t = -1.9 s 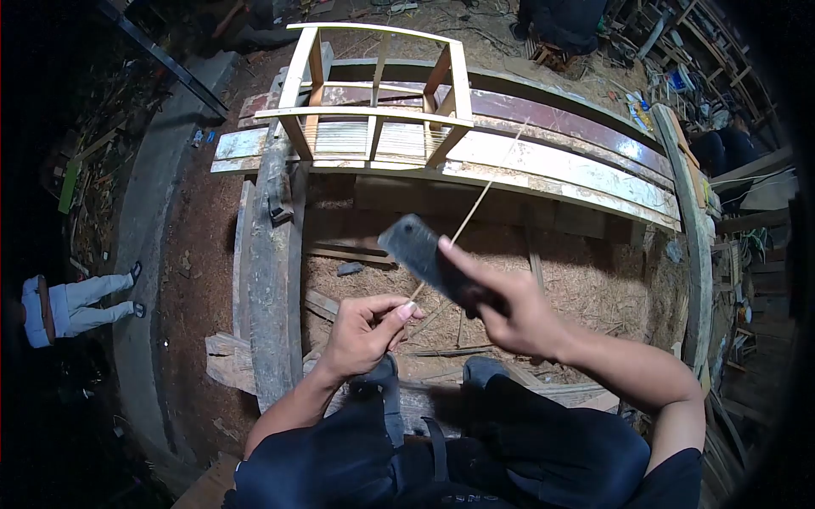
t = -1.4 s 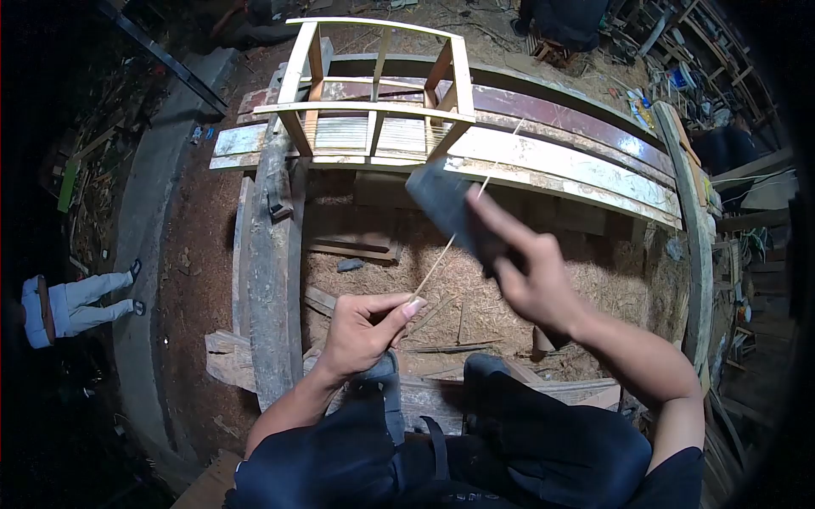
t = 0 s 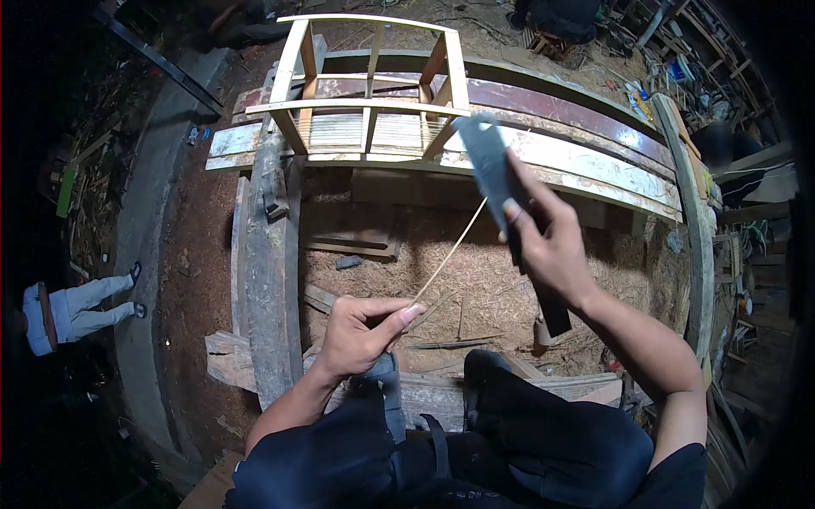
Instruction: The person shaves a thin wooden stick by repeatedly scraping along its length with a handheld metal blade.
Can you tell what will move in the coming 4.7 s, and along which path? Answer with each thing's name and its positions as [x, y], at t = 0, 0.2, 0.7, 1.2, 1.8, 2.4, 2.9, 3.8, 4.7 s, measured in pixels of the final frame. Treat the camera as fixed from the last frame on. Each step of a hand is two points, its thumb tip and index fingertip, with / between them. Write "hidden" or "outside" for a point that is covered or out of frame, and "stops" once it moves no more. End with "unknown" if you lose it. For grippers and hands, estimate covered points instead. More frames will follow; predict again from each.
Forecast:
thin wooden stick: [474, 219] [465, 223] [464, 211] [455, 230] [426, 262] [419, 254] [414, 262] [409, 259] [406, 256]
metal cleaver blade with hole: [507, 195] [488, 217] [531, 176] [523, 178] [437, 231] [410, 284] [441, 240] [408, 271] [400, 282]
left hand: [409, 308]/[419, 306] [409, 309]/[417, 301] [404, 305]/[410, 297] [413, 300]/[430, 287] [406, 300]/[418, 262] [393, 307]/[410, 270] [386, 298]/[412, 275] [385, 296]/[396, 265] [386, 299]/[391, 265]
right hand: [503, 216]/[501, 159] [502, 222]/[492, 167] [504, 188]/[515, 141] [495, 198]/[500, 165] [460, 279]/[441, 230] [433, 314]/[417, 271] [446, 274]/[443, 224] [426, 306]/[411, 261] [425, 311]/[405, 270]

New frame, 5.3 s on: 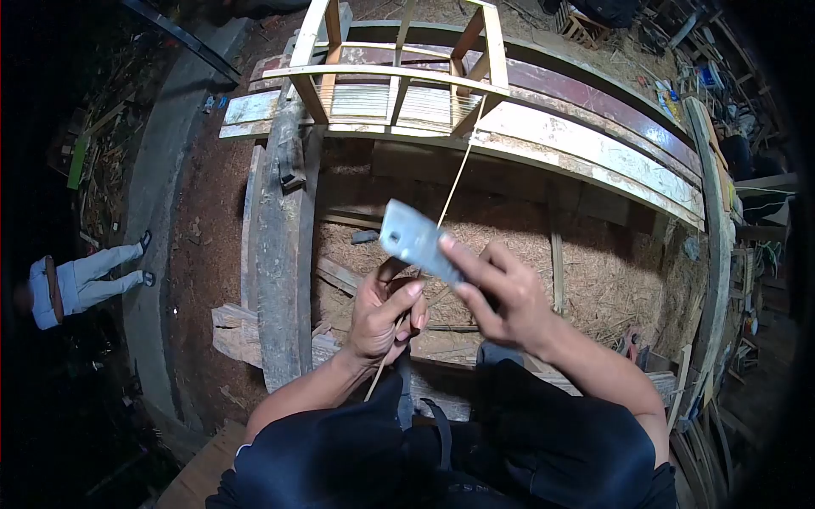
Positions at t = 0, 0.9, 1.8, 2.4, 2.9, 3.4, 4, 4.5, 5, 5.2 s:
thin wooden stick: [437, 230] [423, 255] [426, 244] [431, 231] [433, 231] [431, 230] [423, 259] [428, 225] [427, 223] [415, 252]
metal cleaver blade with hole: [437, 257] [447, 244] [418, 290] [437, 258] [438, 258] [435, 259] [451, 244] [439, 255] [440, 255] [456, 235]
left hand: [417, 296]/[423, 250] [414, 286]/[421, 258] [402, 280]/[415, 249] [405, 285]/[416, 246] [405, 285]/[421, 248] [407, 281]/[423, 248] [405, 284]/[427, 250] [408, 280]/[424, 234] stops
right hand: [458, 287]/[447, 237] [459, 286]/[452, 234] [448, 321]/[426, 282] [457, 294]/[446, 246] [456, 293]/[442, 246] [458, 295]/[444, 247] [464, 280]/[457, 230] [462, 292]/[448, 243] [463, 295]/[452, 242] [471, 275]/[464, 223]

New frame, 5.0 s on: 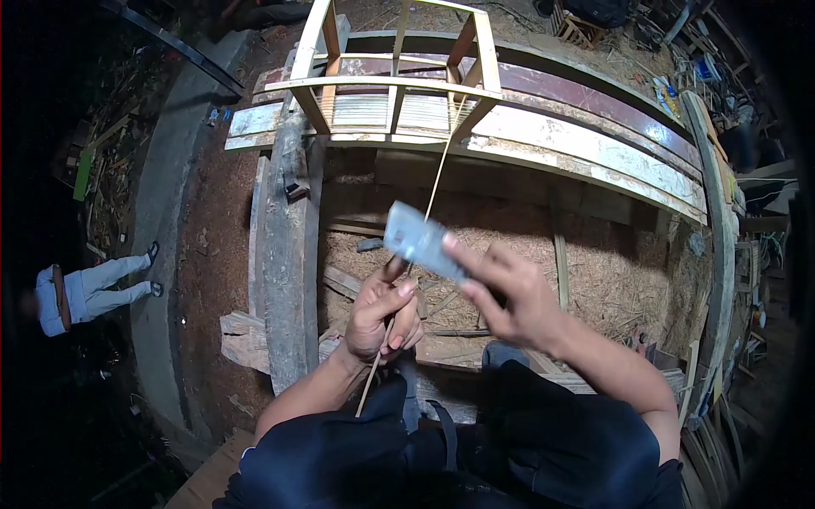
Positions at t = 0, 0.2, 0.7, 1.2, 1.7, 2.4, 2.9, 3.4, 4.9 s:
thin wooden stick: [424, 224] [413, 253] [421, 251] [424, 257] [417, 266] [429, 261] [466, 258] [466, 262] [427, 242]
metal cleaver blade with hole: [437, 255] [452, 235] [489, 195] [483, 184] [439, 254] [469, 216] [553, 192] [563, 195] [589, 209]
left hand: [405, 284]/[420, 233] [405, 282]/[417, 234] [407, 282]/[419, 234] [405, 282]/[428, 238] [396, 288]/[422, 246] [402, 296]/[431, 247] [433, 308]/[451, 266] [430, 309]/[448, 275] [386, 259]/[376, 265]
right hand: [462, 292]/[448, 241] [469, 274]/[459, 223] [500, 230]/[496, 182] [501, 231]/[488, 187] [464, 285]/[442, 235] [493, 249]/[484, 202] [535, 189]/[519, 184] [534, 190]/[526, 181] [555, 202]/[560, 199]

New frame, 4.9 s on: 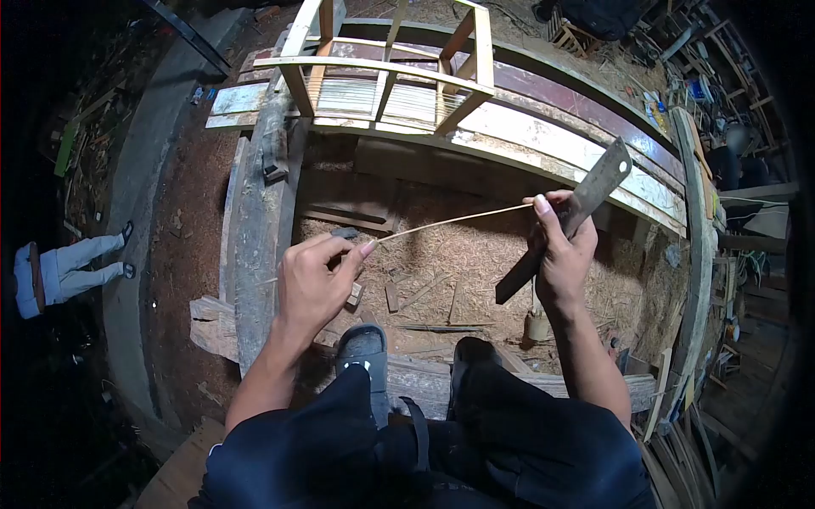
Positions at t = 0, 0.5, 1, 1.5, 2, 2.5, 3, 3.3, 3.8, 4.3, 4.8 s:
thin wooden stick: [407, 232] [397, 231] [421, 231] [428, 238] [446, 222] [438, 211] [436, 212] [443, 209] [445, 219] [443, 213] [436, 227]
metal cleaver blade with hole: [576, 210] [574, 221] [599, 207] [513, 201] [436, 255] [431, 264] [431, 261] [441, 243] [432, 255] [431, 245] [450, 221]
left hand: [364, 248]/[352, 253] [364, 240]/[350, 246] [370, 249]/[369, 240] [397, 263]/[402, 245] [411, 279]/[426, 264] [397, 267]/[414, 256] [395, 278]/[412, 258] [400, 278]/[415, 260] [404, 281]/[407, 285] [407, 267]/[417, 263] [403, 271]/[424, 249]
right hand: [541, 201]/[546, 198] [539, 212]/[545, 210] [574, 189]/[577, 183] [507, 222]/[521, 172] [457, 283]/[442, 238] [449, 292]/[431, 245] [453, 288]/[436, 241] [458, 271]/[446, 222] [448, 286]/[431, 236] [448, 273]/[433, 223] [464, 249]/[455, 202]

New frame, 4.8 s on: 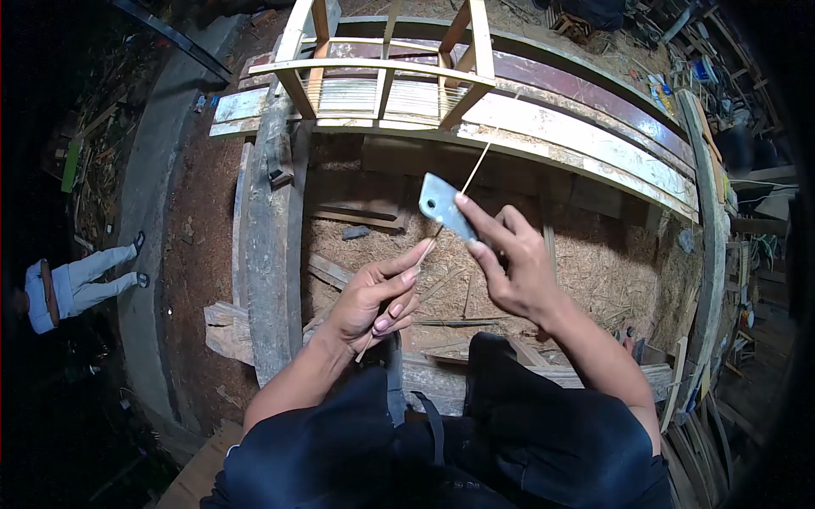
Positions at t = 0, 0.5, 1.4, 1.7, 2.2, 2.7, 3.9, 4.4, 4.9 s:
thin wooden stick: [442, 225] [450, 208] [446, 210] [442, 217] [442, 212] [447, 211] [462, 234] [444, 221] [421, 218]
metal cleaver blade with hole: [456, 219] [450, 234] [444, 241] [433, 260] [440, 245] [452, 230] [561, 187] [571, 188] [545, 184]
left hand: [411, 271]/[431, 248] [407, 273]/[429, 246] [408, 269]/[426, 257] [409, 275]/[425, 254] [411, 278]/[422, 252] [417, 280]/[424, 247] [407, 284]/[421, 261] [383, 263]/[387, 248] [360, 249]/[359, 235]
right hand: [472, 246]/[459, 199] [468, 261]/[454, 217] [462, 272]/[447, 226] [455, 286]/[438, 240] [464, 275]/[447, 229] [473, 256]/[465, 206] [566, 189]/[539, 156] [589, 184]/[559, 148] [538, 201]/[538, 168]

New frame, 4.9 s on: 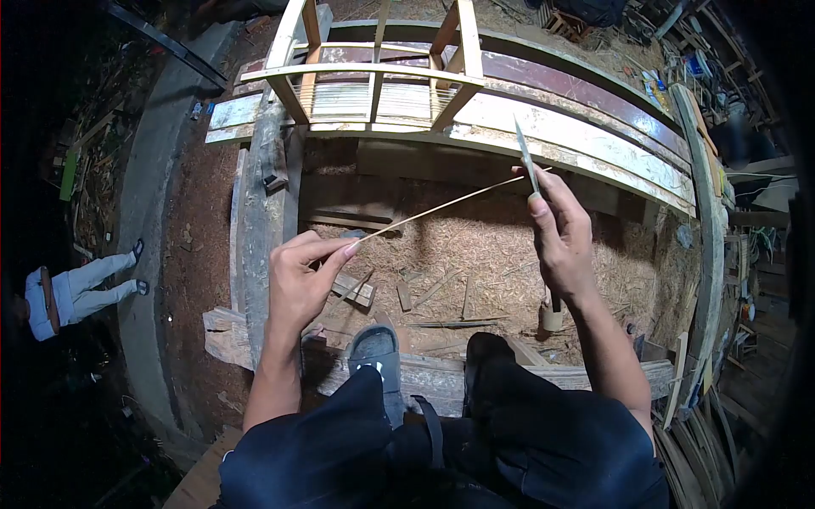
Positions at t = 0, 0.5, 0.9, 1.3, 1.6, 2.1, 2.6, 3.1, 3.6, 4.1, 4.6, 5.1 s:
thin wooden stick: [410, 219] [406, 220] [422, 235] [446, 246] [438, 241] [425, 240] [419, 235] [416, 237] stops
metal cleaver blade with hole: [534, 181] [526, 188] [522, 191] [500, 194] [428, 274] [416, 286] [420, 275] [419, 277] [419, 277] [420, 279] stops
left hand: [351, 251]/[351, 237] [345, 246]/[342, 239] [372, 261]/[375, 248] [406, 290]/[418, 262] [402, 290]/[419, 273] [399, 286]/[417, 250] [390, 278]/[411, 248] [392, 276]/[404, 265] [391, 277]/[410, 246] [390, 273]/[408, 252] stops
right hand: [527, 198]/[527, 165] [520, 207]/[526, 171] [515, 210]/[521, 168] [499, 216]/[501, 166] [446, 297]/[423, 256] [438, 312]/[412, 272] [442, 299]/[417, 258] [443, 298]/[421, 252] [449, 291]/[429, 243] stops

